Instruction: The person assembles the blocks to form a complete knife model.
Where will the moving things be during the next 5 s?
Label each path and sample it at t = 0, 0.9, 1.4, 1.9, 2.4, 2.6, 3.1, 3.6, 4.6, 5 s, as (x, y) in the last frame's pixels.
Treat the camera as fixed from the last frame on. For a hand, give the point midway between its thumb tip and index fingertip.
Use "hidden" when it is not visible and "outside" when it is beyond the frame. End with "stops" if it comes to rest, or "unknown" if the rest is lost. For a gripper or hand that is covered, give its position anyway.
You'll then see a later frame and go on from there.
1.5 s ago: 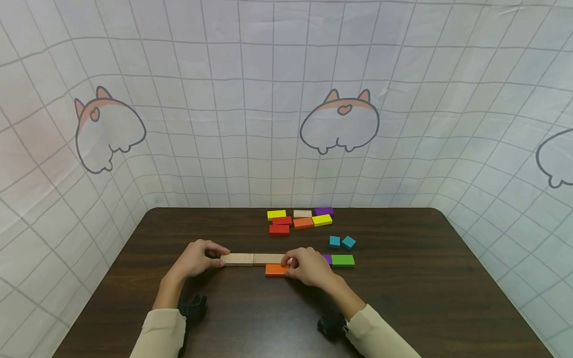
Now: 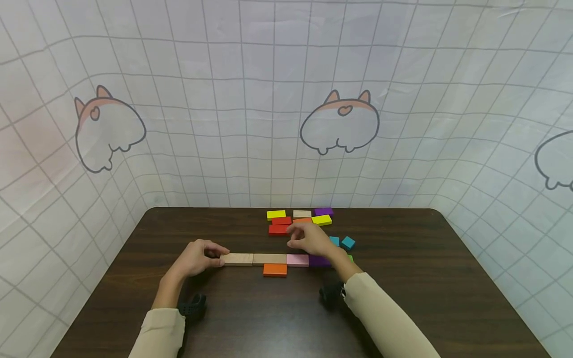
red rectangular block: (278, 230) (279, 231) (282, 239) (284, 239) (295, 244) (302, 256) (307, 271) (306, 275) (302, 272) (300, 271)
right hand: (287, 237) (283, 230) (287, 235) (288, 236) (299, 242) (307, 254) (311, 268) (311, 271) (308, 269) (305, 267)

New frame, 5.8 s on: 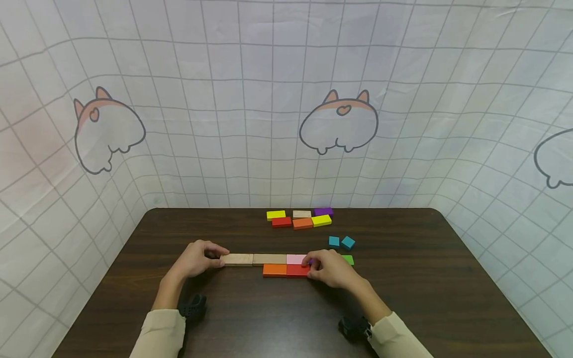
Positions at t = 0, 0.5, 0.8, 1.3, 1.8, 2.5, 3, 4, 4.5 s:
yellow rectangular block: (321, 220) (321, 220) (321, 220) (321, 220) (321, 220) (321, 221) (322, 226) (329, 229) (337, 246)
right hand: (304, 267) (305, 267) (305, 266) (312, 247) (323, 224) (324, 219) (326, 223) (333, 227) (341, 245)

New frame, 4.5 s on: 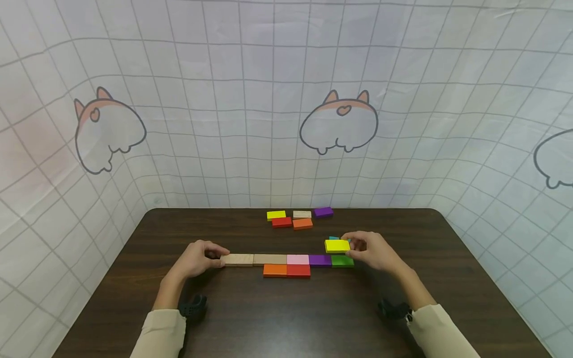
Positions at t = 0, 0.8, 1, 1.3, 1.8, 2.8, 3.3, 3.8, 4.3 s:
yellow rectangular block: (338, 246) (332, 274) (332, 275) (331, 274) (331, 276) (325, 270) stops
right hand: (341, 245) (337, 270) (336, 271) (336, 271) (336, 272) (330, 268) (327, 267) (326, 268) (329, 254)

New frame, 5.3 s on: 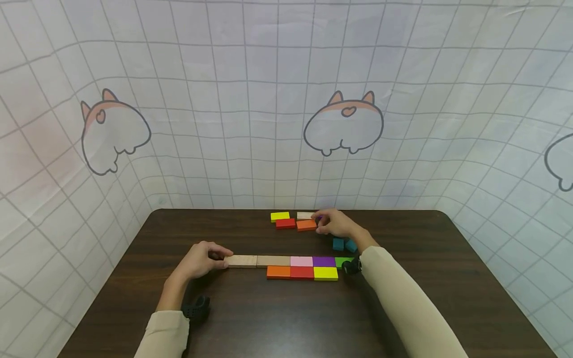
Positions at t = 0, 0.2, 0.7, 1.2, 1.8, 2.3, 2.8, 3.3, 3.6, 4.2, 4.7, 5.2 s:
orange rectangular block: (306, 225) (306, 225) (307, 229) (308, 231) (311, 232) (309, 259) (298, 285) (294, 289) (293, 289) (287, 286) (283, 283) (279, 283)
right hand: (313, 223) (311, 223) (312, 226) (312, 228) (314, 229) (313, 257) (304, 279) (300, 284) (300, 283) (293, 283) (289, 281) (286, 280)

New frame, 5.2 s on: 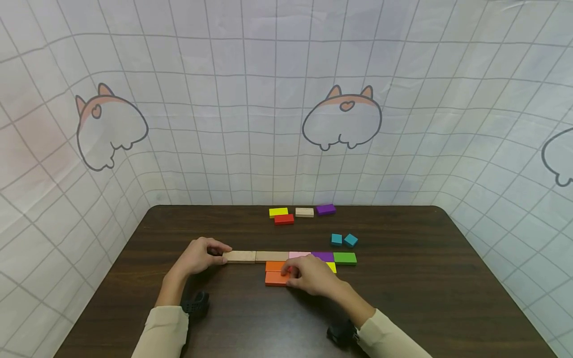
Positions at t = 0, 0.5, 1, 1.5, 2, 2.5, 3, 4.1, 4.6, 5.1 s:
red rectangular block: (284, 219) (284, 219) (284, 219) (284, 219) (284, 219) (284, 220) (285, 228) (300, 240) (304, 259) (307, 274)
right hand: (284, 276) (284, 276) (286, 270) (293, 231) (290, 218) (289, 219) (292, 226) (305, 239) (310, 257) (312, 269)

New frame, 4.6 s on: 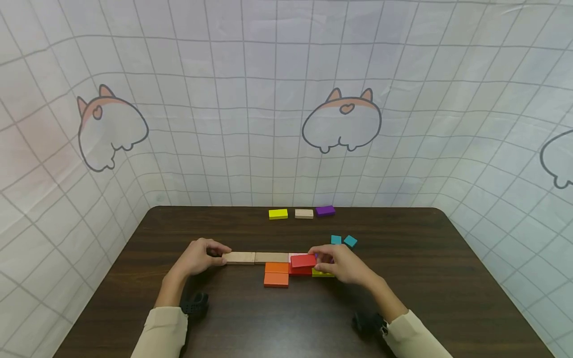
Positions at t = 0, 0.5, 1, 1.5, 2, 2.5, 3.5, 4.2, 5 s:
red rectangular block: (304, 261) (306, 276) (307, 283) (307, 285) (304, 283) stops
right hand: (310, 258) (312, 271) (313, 278) (313, 281) (311, 280) (307, 278) (307, 277) (323, 237) (329, 211)

